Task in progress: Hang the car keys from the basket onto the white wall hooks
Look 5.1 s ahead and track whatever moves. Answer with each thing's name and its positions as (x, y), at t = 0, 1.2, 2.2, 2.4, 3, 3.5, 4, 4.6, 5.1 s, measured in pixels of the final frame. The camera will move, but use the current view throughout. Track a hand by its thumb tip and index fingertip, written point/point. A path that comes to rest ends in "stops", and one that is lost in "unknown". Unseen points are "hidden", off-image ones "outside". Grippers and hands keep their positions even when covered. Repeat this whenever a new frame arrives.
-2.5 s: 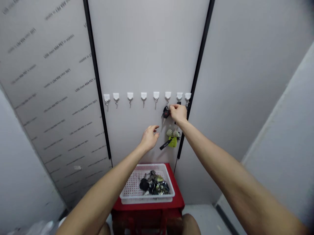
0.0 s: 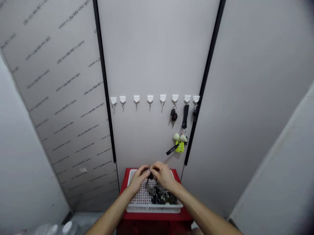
small bunch of black keys: (150, 175) (162, 114) stops
black keys on large ring: hidden hidden (150, 189) (150, 186) (149, 163) (149, 114) stops
left hand: (150, 173)/(151, 168) (154, 164)/(155, 159) (149, 184)/(150, 187) (149, 184)/(148, 188) (155, 165)/(155, 160) (149, 115)/(148, 112) unknown
right hand: (151, 170)/(150, 173) (163, 155)/(159, 151) (152, 191)/(150, 188) (150, 189)/(148, 189) (150, 158)/(149, 159) (152, 109)/(150, 107) (154, 115)/(152, 110) (163, 195)/(160, 190) (159, 192)/(157, 190)

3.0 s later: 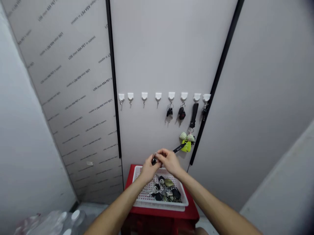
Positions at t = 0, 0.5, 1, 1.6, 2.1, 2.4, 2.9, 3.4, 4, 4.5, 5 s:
black keys on large ring: (155, 160) (156, 111) stops
bunch of long black-headed keys: hidden hidden hidden hidden (156, 192) (153, 184) (153, 187) (155, 183) (154, 179) (152, 181) (152, 181)
left hand: (161, 163)/(161, 158) (156, 112)/(156, 110) unknown
right hand: (156, 155)/(156, 156) (160, 106)/(158, 104) (163, 112)/(160, 108) (168, 193)/(164, 188) (164, 189)/(161, 187) (157, 189)/(153, 184) (157, 186)/(156, 188) (157, 177)/(159, 183) (154, 179)/(155, 177) (155, 181)/(153, 182) (154, 181)/(156, 183)

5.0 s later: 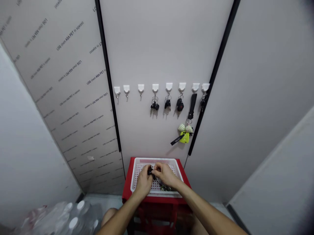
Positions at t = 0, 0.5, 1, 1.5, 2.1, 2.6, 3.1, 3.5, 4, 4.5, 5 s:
bunch of long black-headed keys: (151, 172) (154, 168) (146, 114) (139, 101) (142, 104) stops
keys with round gold charm: (161, 175) (161, 175) (161, 175) (161, 175) (161, 175) (161, 172) (158, 175) (158, 169) (158, 165) (151, 166) (144, 168)
left hand: (150, 176)/(152, 168) (152, 171)/(153, 166) (142, 117)/(142, 115) (134, 102)/(135, 100) (154, 175)/(156, 172) (155, 182)/(158, 175) (154, 183)/(157, 172) (154, 180)/(155, 167) (152, 169)/(154, 168) (150, 166)/(149, 167) (145, 159)/(146, 161)
right hand: (153, 172)/(155, 173) (155, 164)/(156, 164) (149, 111)/(147, 110) (143, 96)/(139, 95) (166, 179)/(162, 178) (161, 176)/(159, 170) (160, 175)/(156, 173) (159, 168)/(157, 163) (162, 159)/(162, 155) (157, 162)/(155, 157) (147, 161)/(147, 164)

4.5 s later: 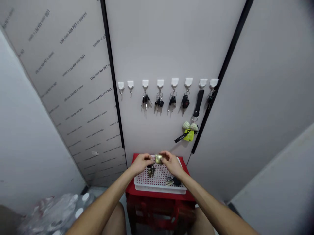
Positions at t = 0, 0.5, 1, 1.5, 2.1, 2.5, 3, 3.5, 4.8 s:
keys with round gold charm: (156, 163) (149, 164) (136, 140) (126, 106) (131, 108) stops
black fob with silver keys: (175, 181) (175, 181) (175, 181) (175, 181) (175, 181) (173, 180) (161, 172) (159, 163) (116, 106)
left hand: (153, 163)/(152, 164) (149, 156)/(149, 158) (134, 130)/(139, 129) (123, 96)/(126, 98) (125, 115)/(124, 108) (153, 168)/(156, 167) (157, 178)/(160, 169) (152, 164)/(152, 162) (118, 103)/(119, 98)
right hand: (161, 159)/(159, 154) (150, 158)/(151, 161) (138, 125)/(139, 126) (128, 93)/(127, 90) (136, 114)/(133, 111) (175, 181)/(170, 178) (162, 168)/(162, 169) (161, 160)/(160, 160) (118, 98)/(118, 99)

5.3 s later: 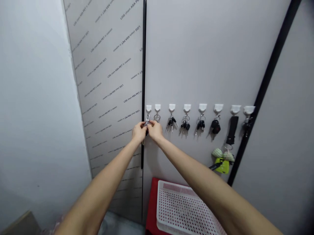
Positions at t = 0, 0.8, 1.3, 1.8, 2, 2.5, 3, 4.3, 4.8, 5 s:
bunch of long black-headed keys: (171, 123) (171, 123) (171, 123) (172, 123) (169, 122) (171, 116) (172, 159) (177, 215) stops
keys with round gold charm: (158, 118) (158, 118) (158, 118) (159, 129) (157, 127) (152, 123) (154, 119) (160, 120) (168, 148) (180, 178)
black fob with silver keys: (147, 129) (156, 132) (156, 132) (151, 120) (150, 119) (144, 123) (146, 115) (145, 119) (160, 146) (173, 178)
left hand: (146, 127)/(147, 124) (191, 148)/(171, 126) (193, 146)/(177, 124) (161, 133)/(155, 123) (158, 131)/(155, 124) (151, 119)/(152, 115) (152, 113)/(153, 110) (147, 113)/(146, 109) (161, 135)/(163, 132) (171, 167)/(175, 166)
right hand: (148, 126)/(148, 122) (205, 146)/(214, 122) (200, 147)/(205, 125) (174, 128)/(172, 120) (172, 127)/(169, 122) (177, 108)/(170, 108) (178, 151)/(172, 154) (160, 106)/(158, 110) (165, 132)/(165, 138) (175, 163)/(176, 170)

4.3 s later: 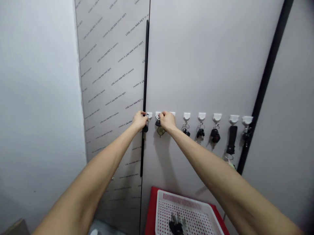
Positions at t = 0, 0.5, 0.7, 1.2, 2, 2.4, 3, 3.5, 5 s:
small bunch of black keys: (200, 133) (200, 133) (200, 133) (200, 133) (206, 121) (210, 120) (203, 216) outside hidden
black keys on large ring: (186, 131) (186, 131) (186, 131) (186, 131) (195, 117) (198, 124) (191, 210) hidden hidden
keys with round gold charm: (160, 127) (168, 156) (179, 188) (202, 232) (202, 232) (202, 232) (202, 232) (202, 232) hidden
black fob with silver keys: (146, 126) (159, 153) (172, 187) (185, 217) (185, 217) (185, 217) (185, 217) (185, 217) hidden
left hand: (147, 120)/(147, 116) (161, 143)/(163, 139) (171, 176)/(175, 175) (184, 159)/(179, 151) (199, 119)/(196, 120) (202, 126)/(202, 127) (192, 216)/(195, 212) (221, 146)/(211, 140) (181, 215)/(183, 212)
right hand: (160, 114)/(158, 118) (165, 140)/(164, 146) (175, 171)/(175, 179) (200, 162)/(195, 160) (209, 117)/(207, 121) (207, 116)/(204, 119) (201, 214)/(195, 214) (241, 142)/(239, 140) (252, 140)/(255, 138)

